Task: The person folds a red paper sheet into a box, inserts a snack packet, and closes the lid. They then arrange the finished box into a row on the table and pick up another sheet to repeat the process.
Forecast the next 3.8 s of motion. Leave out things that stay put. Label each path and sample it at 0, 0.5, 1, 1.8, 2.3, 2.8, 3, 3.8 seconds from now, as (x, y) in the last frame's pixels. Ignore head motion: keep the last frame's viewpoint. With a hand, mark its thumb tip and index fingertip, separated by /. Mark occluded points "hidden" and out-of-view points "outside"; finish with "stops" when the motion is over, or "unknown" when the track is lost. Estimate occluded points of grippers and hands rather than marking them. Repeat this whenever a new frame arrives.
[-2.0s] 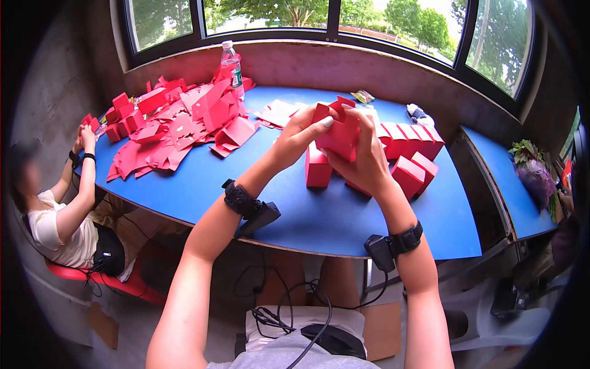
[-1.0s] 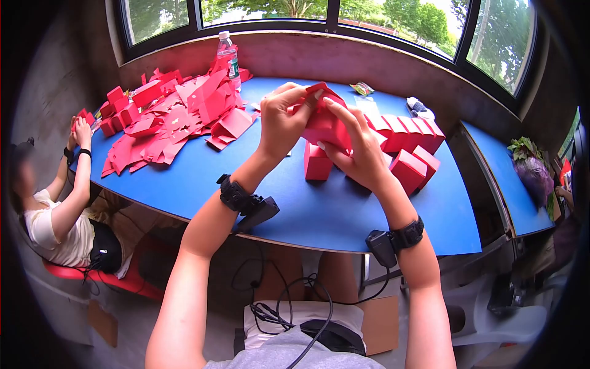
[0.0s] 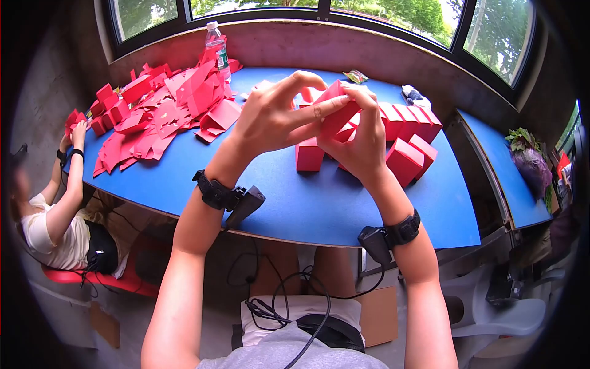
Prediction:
red paper box: (334, 111) (339, 108) (332, 109) (331, 111) (334, 110) (336, 111) (336, 110) (344, 104)
left hand: (324, 116)/(347, 103) (321, 105)/(338, 92) (325, 104)/(318, 83) (317, 96)/(317, 86) (323, 103)/(329, 96) (325, 104)/(319, 95) (329, 103)/(322, 101) (312, 83)/(321, 63)
right hand: (321, 126)/(348, 87) (322, 124)/(352, 83) (321, 127)/(347, 82) (322, 128)/(347, 85) (323, 125)/(347, 84) (321, 124)/(350, 85) (320, 125)/(350, 85) (344, 103)/(379, 80)

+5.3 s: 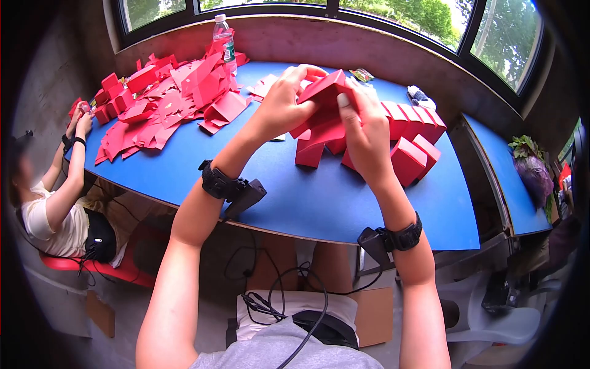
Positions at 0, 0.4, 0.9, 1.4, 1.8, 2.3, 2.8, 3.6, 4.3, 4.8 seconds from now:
red paper box: (324, 109) (367, 116) (348, 136) (339, 105) (350, 108) (343, 103) (343, 109) (432, 103) (409, 94) (331, 109)
green snack packet: (361, 75) (361, 75) (361, 75) (361, 75) (361, 75) (361, 75) (361, 75) (367, 75) (381, 42) (321, 92)
left hand: (319, 98)/(319, 74) (344, 139)/(354, 86) (338, 165)/(359, 96) (342, 135)/(342, 79) (351, 139)/(342, 79) (324, 134)/(340, 75) (312, 79)/(336, 76) (350, 78)/(375, 74) (369, 41)/(370, 30) (332, 96)/(331, 97)
right hand: (333, 103)/(349, 82) (390, 85)/(371, 80) (355, 106)/(342, 102) (360, 116)/(364, 90) (375, 97)/(379, 84) (324, 131)/(361, 72) (313, 135)/(350, 86) (405, 112)/(440, 90) (380, 108)/(416, 76) (304, 128)/(330, 77)

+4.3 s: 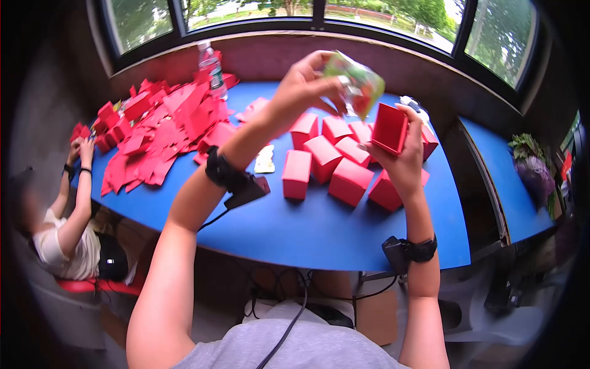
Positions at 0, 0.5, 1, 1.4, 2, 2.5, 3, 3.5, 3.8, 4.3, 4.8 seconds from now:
red paper box: (389, 129) (311, 150) (291, 162) (272, 187) (254, 194) (256, 195) (257, 201) (256, 203) (256, 203) (254, 201) (274, 150)
green snack packet: (355, 83) (290, 151) (282, 183) (263, 209) (249, 204) hidden hidden hidden hidden hidden hidden
left hand: (343, 82)/(346, 63) (305, 148)/(307, 144) (288, 177)/(269, 137) (262, 184)/(271, 166) (238, 192)/(227, 192) (244, 191)/(221, 163) (250, 194)/(247, 180) (253, 207)/(254, 198) (248, 205)/(253, 194) (247, 221)/(247, 208) (283, 153)/(260, 119)
right hand: (359, 147)/(398, 108) (285, 172)/(302, 129) (269, 193)/(291, 148) (257, 224)/(259, 168) (276, 203)/(276, 190) (265, 215)/(258, 203) (266, 208)/(272, 171) (268, 210)/(265, 171) (265, 215)/(261, 182) (268, 214)/(260, 183) (323, 164)/(339, 147)

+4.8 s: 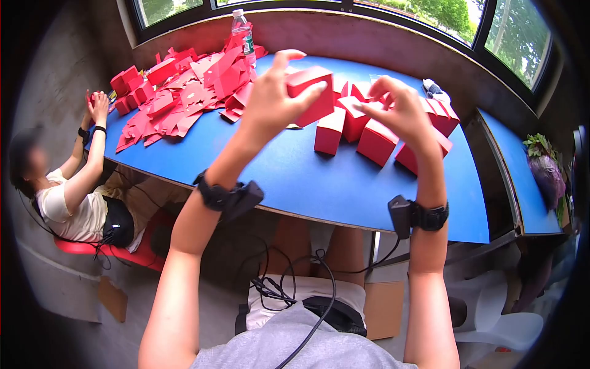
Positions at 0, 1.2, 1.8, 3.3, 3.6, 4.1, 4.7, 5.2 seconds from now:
red paper box: (311, 95) (434, 90) (456, 139) stops
red paper box: (377, 143) (463, 146) (470, 147) (464, 138) stops
red paper box: (334, 91) (334, 91) (334, 91) (335, 89) (334, 69) (418, 154) (418, 138) (421, 135)
red paper box: (383, 115) (383, 115) (383, 115) (383, 115) (383, 115) (383, 115) (383, 115) (385, 128)
left hand: (323, 88)/(302, 59) (442, 93)/(429, 69) (450, 129)/(465, 128) (355, 87)/(338, 78) (342, 54)/(327, 51) (430, 134)/(416, 121) (410, 142)/(414, 118) (380, 130)/(379, 101)
right hand: (359, 109)/(373, 98) (462, 147)/(468, 136) (470, 139)/(473, 136) (474, 126)/(459, 141) stops

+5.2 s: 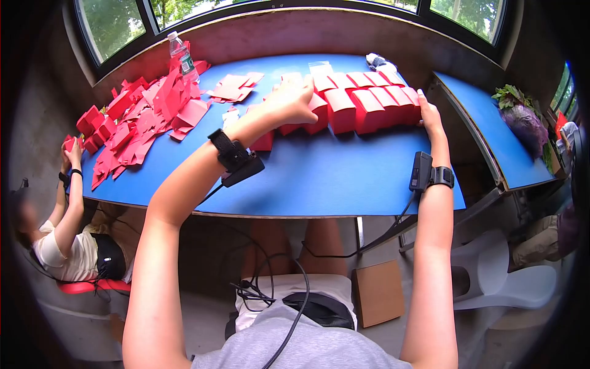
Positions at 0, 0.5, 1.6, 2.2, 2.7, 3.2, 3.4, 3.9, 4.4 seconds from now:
red paper box: (262, 140) (262, 140) (262, 140) (262, 140) (262, 140) (262, 140) (261, 134) (287, 132) (294, 112)
red paper box: (414, 103) (414, 103) (416, 102) (407, 101) (408, 99) (409, 99) (408, 100) (409, 100) (402, 91)
red paper box: (315, 113) (324, 118) (329, 113) (316, 115) (314, 116) (314, 116) (314, 116) (314, 116) (319, 113)
red paper box: (288, 127) (288, 127) (288, 127) (288, 127) (288, 127) (288, 127) (288, 127) (282, 99) (281, 90)
left hand: (311, 116)/(307, 87) (321, 124)/(325, 89) (331, 125)/(316, 86) (317, 125)/(304, 93) (304, 81)/(292, 84) (278, 137)/(272, 86) (266, 143)/(262, 83) (296, 147)/(273, 73) (310, 141)/(281, 85)
right hand: (421, 90)/(412, 107) (421, 88)/(412, 103) (419, 93)/(412, 95) (406, 92)/(401, 96) (419, 84)/(402, 96) (417, 84)/(403, 96) (417, 85)/(402, 96) (420, 84)/(400, 91) (404, 84)/(395, 86)

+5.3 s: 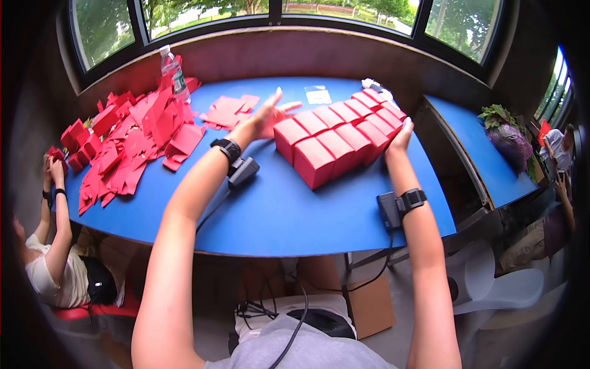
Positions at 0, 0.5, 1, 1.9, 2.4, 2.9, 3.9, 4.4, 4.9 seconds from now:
red paper box: (391, 119) (390, 121) (377, 110) (348, 88) stops
red paper box: (314, 162) (314, 162) (314, 162) (314, 162) (336, 194) (373, 173) (372, 158) stops
red paper box: (396, 111) (395, 111) (381, 101) (344, 80) stops
red paper box: (372, 137) (372, 140) (364, 134) (358, 110) stops
red paper box: (383, 127) (382, 129) (372, 120) (352, 97) stops
red paper box: (355, 143) (355, 143) (355, 143) (355, 143) (357, 138) (365, 124) (363, 121) stops
red paper box: (336, 150) (336, 150) (336, 150) (336, 150) (351, 163) (373, 144) (369, 138) stops
red paper box: (290, 137) (290, 137) (290, 137) (290, 137) (308, 170) (342, 165) (333, 160) stops
red paper box: (311, 123) (311, 123) (311, 123) (311, 123) (321, 145) (340, 137) (337, 134) stops
red paper box: (328, 116) (328, 116) (326, 125) (317, 129) (328, 126) (335, 121) (332, 119) stops
red paper box: (345, 112) (346, 117) (338, 117) (329, 108) stops
red paper box: (359, 107) (360, 111) (349, 106) (326, 96) stops
red paper box: (367, 100) (367, 101) (356, 97) (323, 87) stops
red paper box: (375, 95) (375, 95) (361, 88) (320, 78) stops
flat red paper sheet: (227, 110) (227, 110) (227, 110) (227, 110) (227, 110) (227, 110) (227, 110) (234, 109) (239, 105)
left hand: (280, 89)/(305, 109) (329, 70)/(342, 88) (343, 83)/(354, 92) (275, 81)/(284, 84) (303, 122)/(315, 125) (317, 124)/(306, 120) (208, 125)/(224, 102) (214, 122)/(241, 92) (225, 125)/(235, 86)
right hand: (408, 116)/(396, 109) (409, 121)/(390, 111) (392, 107)/(377, 98) (395, 94)/(387, 93) (378, 149)/(359, 140) (392, 123)/(365, 120) (313, 83)/(302, 85) (268, 127)/(269, 126) (253, 134)/(258, 126)

